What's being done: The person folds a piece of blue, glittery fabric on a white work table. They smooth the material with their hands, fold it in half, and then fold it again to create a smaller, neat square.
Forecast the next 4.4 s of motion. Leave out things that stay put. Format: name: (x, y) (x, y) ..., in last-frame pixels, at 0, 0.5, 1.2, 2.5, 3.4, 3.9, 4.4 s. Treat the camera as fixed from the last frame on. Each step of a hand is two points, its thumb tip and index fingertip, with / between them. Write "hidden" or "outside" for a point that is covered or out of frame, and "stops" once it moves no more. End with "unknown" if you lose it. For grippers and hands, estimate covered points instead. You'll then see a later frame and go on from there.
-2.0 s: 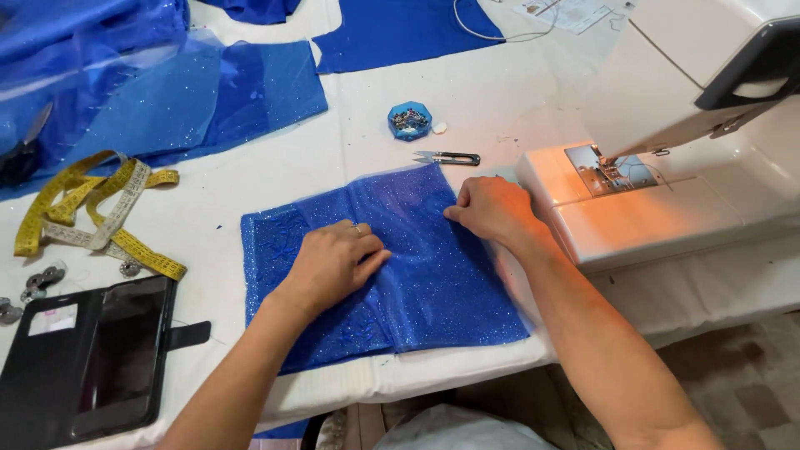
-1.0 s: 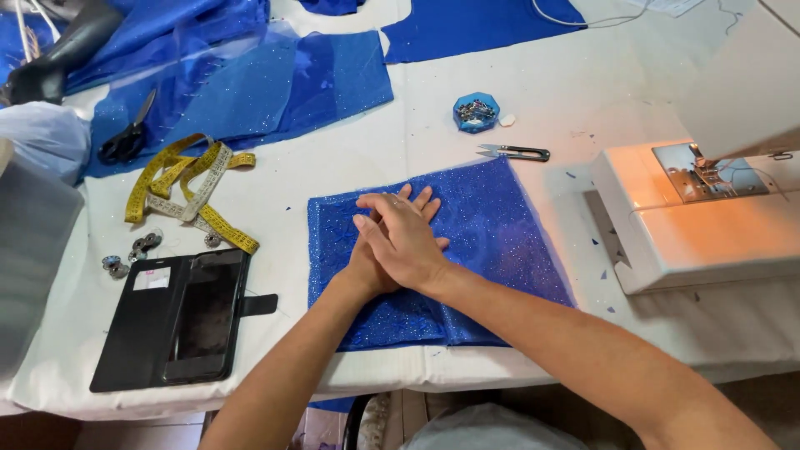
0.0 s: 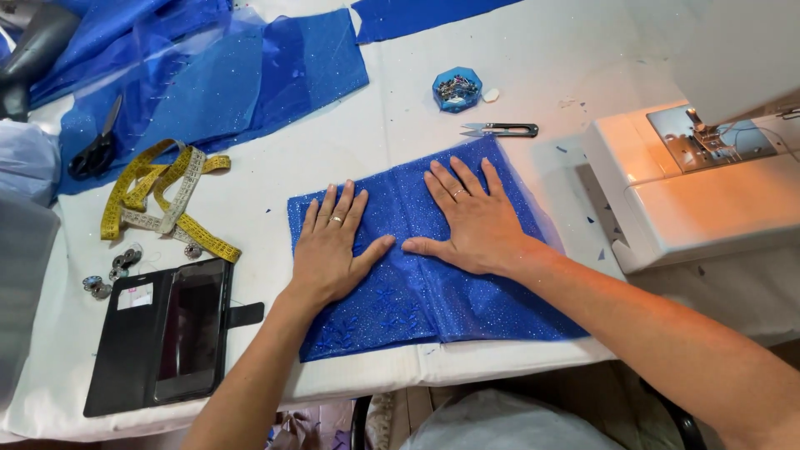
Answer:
left hand: (394, 240)/(364, 195) (405, 263)/(360, 197) (403, 265)/(359, 198) (374, 330)/(315, 276) (491, 391)/(424, 293) (470, 386)/(429, 292) (468, 387)/(430, 293)
right hand: (403, 246)/(429, 178) (433, 266)/(458, 181) (436, 265)/(458, 183) (440, 264)/(461, 184) stops

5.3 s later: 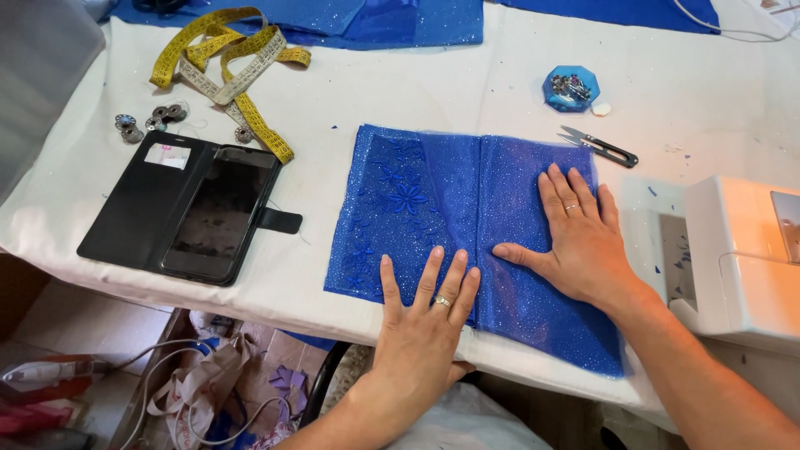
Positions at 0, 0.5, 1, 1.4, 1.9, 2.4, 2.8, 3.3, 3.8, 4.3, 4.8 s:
left hand: (471, 373)/(478, 272) (472, 372)/(478, 271) (470, 373)/(478, 272) (474, 382)/(478, 271) (482, 273)/(445, 190) (453, 252)/(399, 176) (489, 236)/(440, 164) (446, 215)/(402, 154) (422, 205)/(389, 154) (377, 150)/(372, 119) (368, 136)/(375, 118)
right hand: (498, 248)/(542, 175) (498, 248)/(543, 175) (498, 248)/(542, 175) (498, 248)/(542, 175) (493, 249)/(540, 181) (493, 248)/(540, 180) (494, 249)/(542, 180) (494, 248)/(543, 178) (495, 250)/(543, 180) (506, 195)/(536, 163) (449, 135)/(464, 120)

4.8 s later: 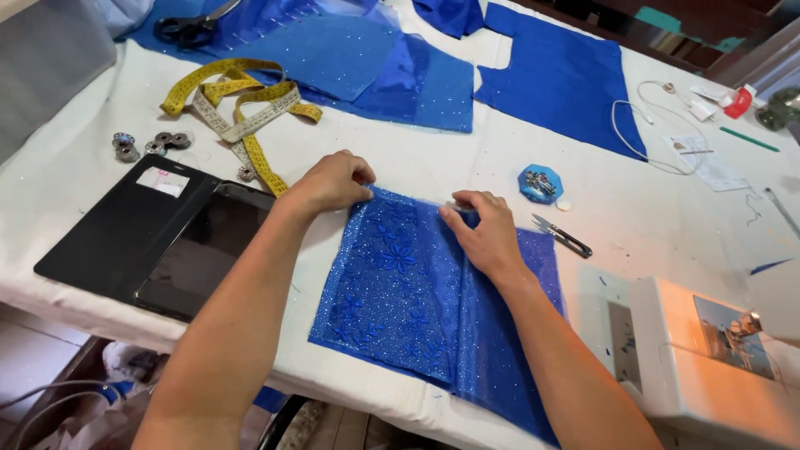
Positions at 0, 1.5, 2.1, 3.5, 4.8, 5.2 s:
left hand: (365, 198)/(373, 182) (373, 179)/(379, 172) (366, 200)/(371, 183) (366, 212)/(373, 208) (383, 212)/(376, 210) (398, 225)/(400, 223)
right hand: (440, 210)/(453, 198) (453, 212)/(455, 199) (452, 213)/(455, 200) (452, 213)/(455, 201) (438, 213)/(444, 198) (415, 230)/(410, 217)

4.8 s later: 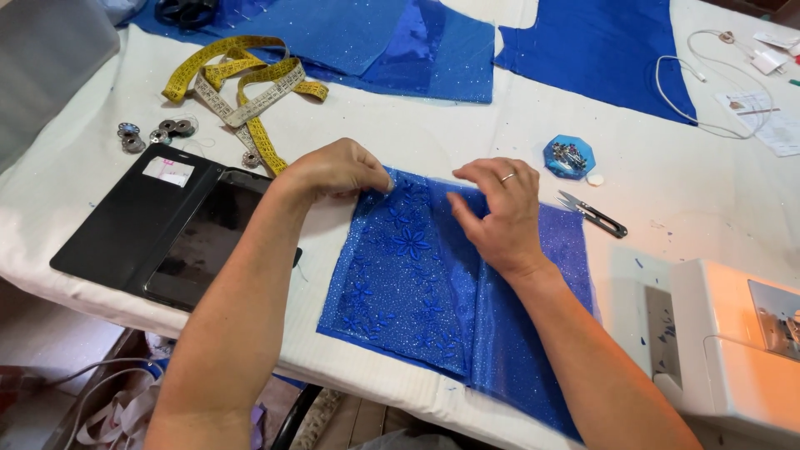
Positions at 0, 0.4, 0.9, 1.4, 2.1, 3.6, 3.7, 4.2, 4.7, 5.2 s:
sheer blue glittery embroidered fabric: (476, 285) (475, 285) (476, 286) (474, 287) (473, 290) (476, 284) (480, 285) (478, 281) (478, 279) (494, 288)
left hand: (393, 192)/(385, 190) (409, 206)/(411, 203) (390, 189)/(388, 188) (378, 191)/(375, 194) (384, 174)/(377, 192) (389, 195)/(376, 189) (389, 181)/(376, 165) (388, 196)/(387, 171) (396, 192)/(395, 163) (453, 380)/(478, 355)
right hand: (451, 191)/(457, 175) (426, 210)/(420, 196) (429, 211)/(430, 213) (445, 214)/(442, 216) (423, 227)/(421, 218) (477, 282)/(489, 222) (498, 239)/(512, 190) (482, 232)/(495, 182) (474, 336)/(470, 263) (496, 404)/(481, 371)

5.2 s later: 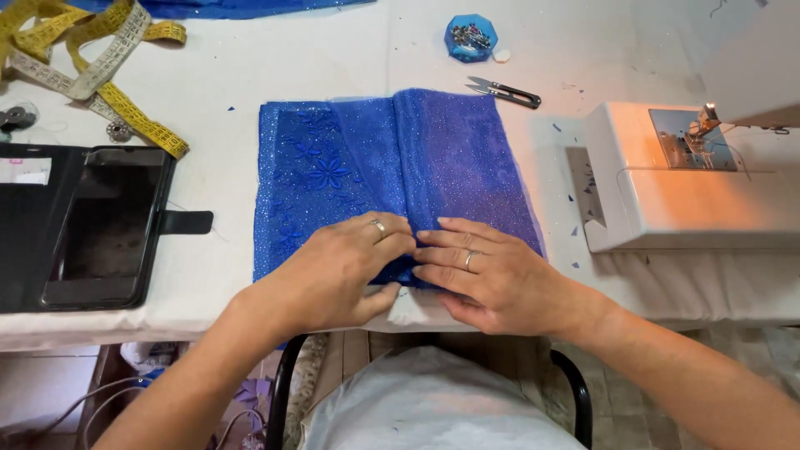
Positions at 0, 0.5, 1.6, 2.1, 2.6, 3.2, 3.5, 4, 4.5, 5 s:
sheer blue glittery embroidered fabric: (406, 188) (406, 187) (404, 183) (403, 184) (402, 174) (400, 137) (400, 126) (399, 114) (395, 121) (393, 131)
plain blue satin fabric: hidden hidden hidden hidden (411, 260) (408, 233) (408, 224) (407, 211) (406, 238) (407, 253)
left hand: (391, 286)/(408, 256) (398, 275)/(412, 263) (416, 264)/(414, 258) (419, 255)/(420, 255) (409, 238)/(416, 235) (403, 202)/(410, 196) (402, 191)/(409, 185) (401, 174)/(404, 169) (395, 185)/(396, 179) (395, 196)/(395, 195)
right hand: (437, 295)/(415, 271) (438, 282)/(425, 266) (436, 264)/(428, 257) (434, 270)/(427, 254) (419, 299)/(406, 277) (411, 296)/(403, 277) (410, 288)/(406, 268) (419, 261)/(413, 249) (436, 296)/(424, 289) (437, 334)/(422, 326)

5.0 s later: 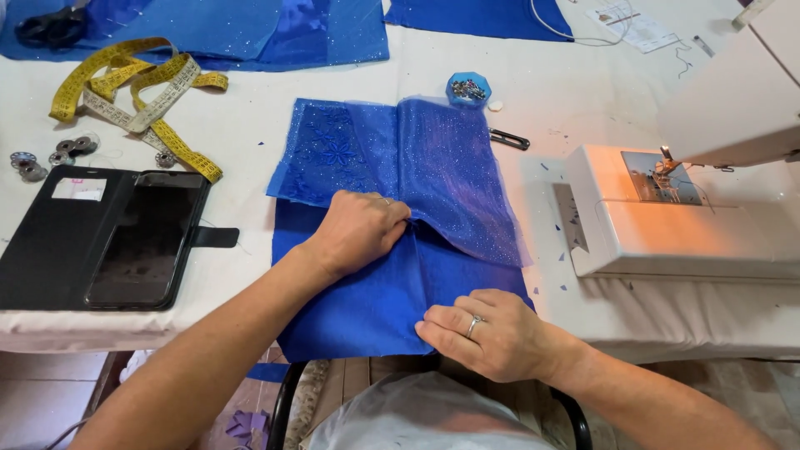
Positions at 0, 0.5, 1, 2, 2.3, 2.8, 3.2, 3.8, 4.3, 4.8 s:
plain blue satin fabric: (411, 262) (411, 263) (410, 264) (410, 264) (410, 264) (409, 265) (409, 265) (408, 273) (406, 281) (405, 290)
left hand: (402, 220)/(401, 220) (402, 221)/(400, 220) (402, 222)/(401, 220) (402, 221)/(396, 222) (402, 221)/(394, 224) (401, 222)/(395, 223) (400, 222)/(392, 226) (401, 235)/(405, 226) (414, 381)/(407, 322) (409, 359)/(417, 350)
right hand: (436, 333)/(423, 327) (433, 336)/(421, 328) (432, 337)/(420, 328) (430, 338)/(418, 329) (428, 337)/(418, 331) (428, 338)/(418, 331) (427, 338)/(417, 331) (423, 343)/(416, 337) (412, 366)/(415, 350) (403, 248)/(399, 232)

